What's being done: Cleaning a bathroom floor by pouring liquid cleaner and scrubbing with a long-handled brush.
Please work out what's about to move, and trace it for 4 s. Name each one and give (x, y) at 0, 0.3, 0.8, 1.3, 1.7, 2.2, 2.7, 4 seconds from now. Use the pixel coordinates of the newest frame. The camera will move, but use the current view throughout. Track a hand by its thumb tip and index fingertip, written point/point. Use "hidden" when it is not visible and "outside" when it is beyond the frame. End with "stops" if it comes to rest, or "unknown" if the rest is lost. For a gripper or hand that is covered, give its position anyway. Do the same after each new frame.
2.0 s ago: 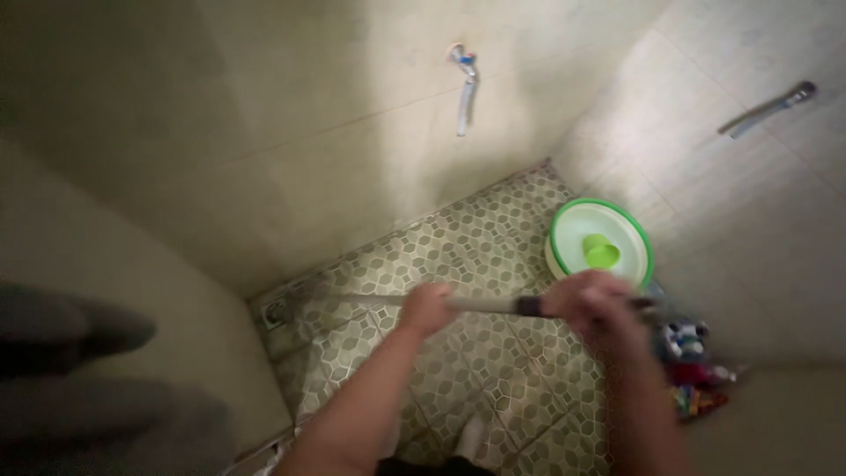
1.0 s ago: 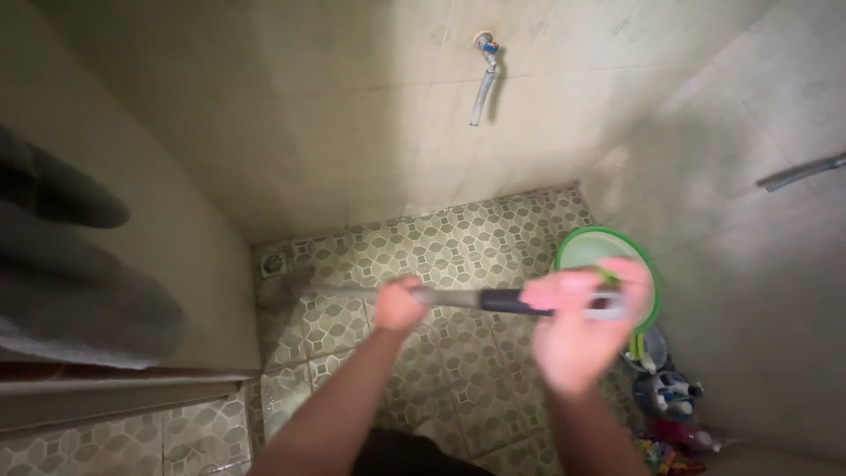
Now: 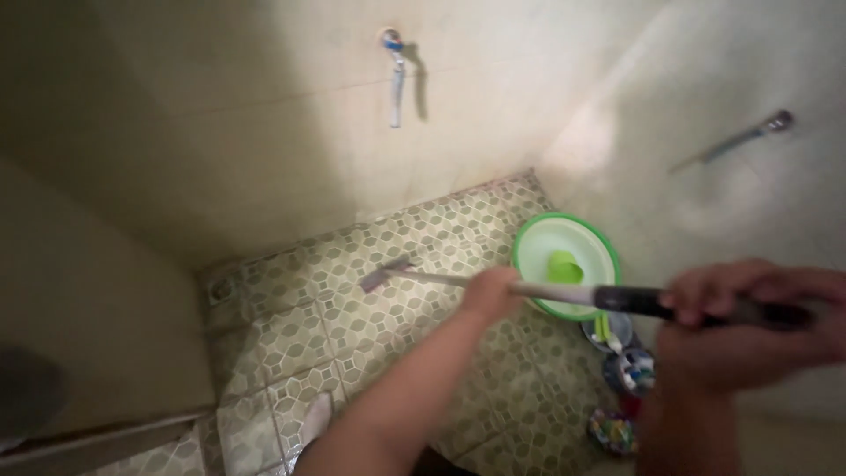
long-handled scrub brush: (526, 290) (479, 292) (588, 356) outside outside outside outside outside
left hand: (523, 295)/(518, 289) (478, 296)/(471, 297) (558, 357)/(561, 347) outside outside/(572, 472) outside outside outside
right hand: (839, 323)/(738, 321) (692, 350)/(640, 342) outside outside outside outside unknown

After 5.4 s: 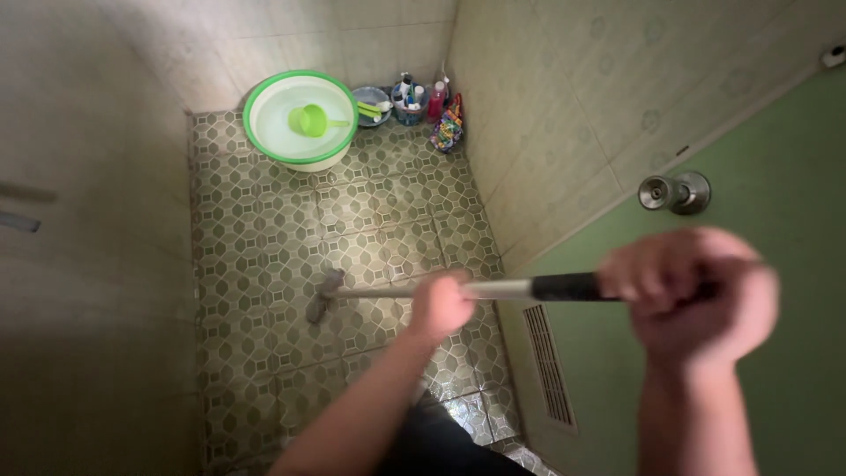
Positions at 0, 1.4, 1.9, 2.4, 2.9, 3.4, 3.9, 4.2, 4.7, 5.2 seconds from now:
long-handled scrub brush: (481, 290) (528, 292) (525, 304) outside outside outside outside outside outside outside
left hand: (466, 290)/(462, 288) (525, 290)/(508, 298) (508, 291)/(501, 288) (625, 464)/(611, 465) outside outside outside outside outside outside
right hand: (716, 248)/(685, 305) (739, 361)/(677, 368) (652, 379)/(615, 391) outside outside outside outside outside outside outside

